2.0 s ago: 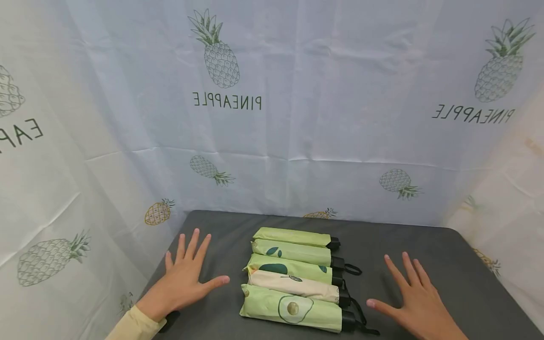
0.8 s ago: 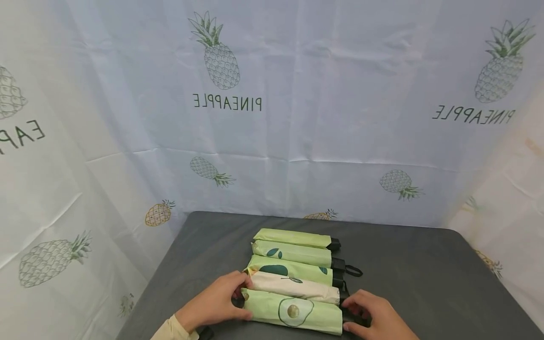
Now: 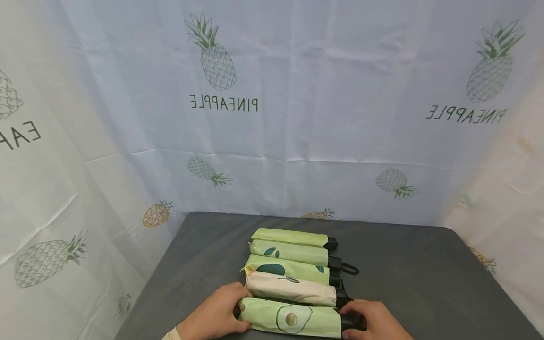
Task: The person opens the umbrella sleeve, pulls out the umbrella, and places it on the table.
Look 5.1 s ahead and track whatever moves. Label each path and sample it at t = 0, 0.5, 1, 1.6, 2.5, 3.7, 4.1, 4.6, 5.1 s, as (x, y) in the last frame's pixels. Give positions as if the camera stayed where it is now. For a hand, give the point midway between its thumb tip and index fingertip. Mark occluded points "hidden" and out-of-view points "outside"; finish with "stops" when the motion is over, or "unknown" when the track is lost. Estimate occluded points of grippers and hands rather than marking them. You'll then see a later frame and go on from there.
green umbrella sleeve with avocado print: (291, 318) (292, 272) (295, 245) (295, 245) (294, 245) (294, 246) (294, 246) stops
black folded umbrella with red tip: (349, 323) (352, 279) (351, 252) (350, 249) (349, 253) (353, 253) (357, 252) stops
left hand: (253, 322) (254, 273) (261, 248) (261, 244) (259, 244) (258, 245) (257, 244) stops
right hand: (345, 328) (345, 284) (344, 252) (342, 248) (345, 249) (355, 247) (363, 246) (370, 244) (375, 244)

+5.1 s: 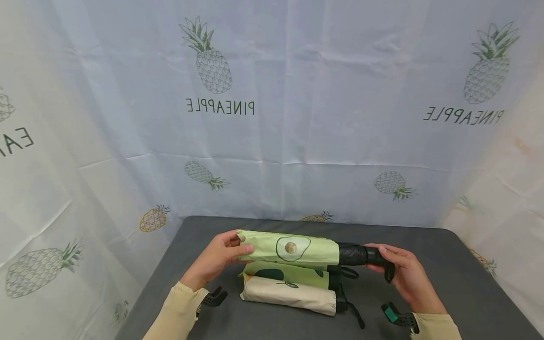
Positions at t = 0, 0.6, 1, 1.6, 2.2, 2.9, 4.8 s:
green umbrella sleeve with avocado print: (289, 247) (290, 248) (291, 248) (291, 248) (291, 248) (287, 246) (281, 268)
black folded umbrella with red tip: (357, 255) (360, 255) (362, 254) (363, 254) (365, 255) (367, 253) (395, 251)
left hand: (252, 246) (251, 249) (250, 248) (251, 246) (250, 248) (245, 247) (236, 266)
right hand: (375, 247) (380, 247) (382, 247) (385, 247) (389, 248) (396, 247) (446, 258)

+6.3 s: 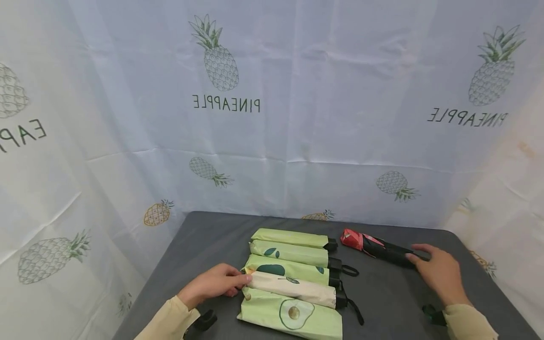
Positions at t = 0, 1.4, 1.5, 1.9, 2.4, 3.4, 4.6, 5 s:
cream umbrella sleeve with sprig print: (291, 288) (293, 277) (295, 266) (294, 245) (293, 243) (293, 245) (293, 243) (291, 241)
black folded umbrella with yellow tip: (342, 299) (349, 282) (349, 273) (348, 254) (346, 251) (347, 251) (350, 250) (351, 248)
left hand: (244, 289) (250, 280) (252, 270) (259, 241) (260, 239) (259, 240) (260, 234) (257, 233)
right hand: (412, 256) (344, 285) (345, 273) (343, 251) (341, 245) (349, 247) (353, 244) (356, 244)

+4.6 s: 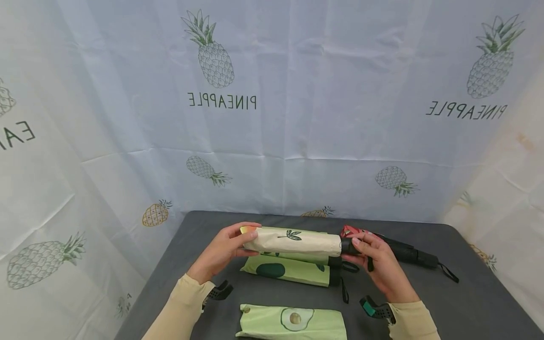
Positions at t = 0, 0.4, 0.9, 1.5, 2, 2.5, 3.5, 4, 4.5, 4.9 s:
cream umbrella sleeve with sprig print: (292, 241) (290, 239) (288, 238) (284, 237) (282, 235) (279, 234) (277, 233) stops
black folded umbrella with yellow tip: (349, 246) (350, 244) (351, 244) (351, 243) (352, 242) (354, 241) (355, 240) stops
left hand: (259, 233) (255, 231) (253, 230) (249, 229) (247, 227) (246, 227) (242, 225) stops
right hand: (352, 241) (355, 241) (361, 240) (365, 238) (371, 238) (377, 238) (383, 238) (385, 237) (390, 237) (392, 237)

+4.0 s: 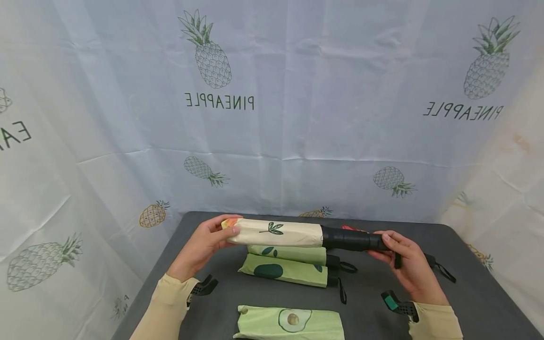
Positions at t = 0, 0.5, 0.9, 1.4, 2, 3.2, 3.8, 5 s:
cream umbrella sleeve with sprig print: (274, 233) (273, 232) (272, 231) (268, 230) (262, 234) (288, 299) (287, 293) (287, 293)
black folded umbrella with yellow tip: (354, 240) (356, 239) (356, 239) (358, 238) (372, 241) hidden (401, 265) (407, 270)
left hand: (239, 226) (238, 225) (237, 224) (234, 223) (227, 226) (260, 288) (242, 259) (248, 278)
right hand: (382, 238) (387, 237) (389, 237) (393, 238) (423, 244) unknown

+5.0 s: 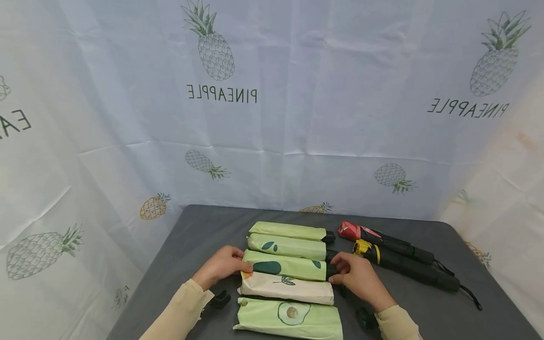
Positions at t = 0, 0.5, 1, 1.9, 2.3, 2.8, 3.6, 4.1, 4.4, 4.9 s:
green umbrella sleeve with dark fruit and leaf print: (285, 265) (290, 237) (291, 237) (294, 241) (294, 241) (291, 239) (289, 238) (287, 238) (285, 236) (282, 236)
black folded umbrella with wrist loop: (332, 271) (342, 246) (344, 243) (347, 248) (347, 250) (345, 247) stops
left hand: (248, 272) (250, 234) (259, 233) (261, 234) (260, 234) (256, 231) (254, 231) (252, 231) (250, 229) (247, 228)
right hand: (331, 276) (338, 247) (338, 243) (340, 243) (341, 243) (345, 240) (351, 238) (354, 238) (357, 237) (362, 235)

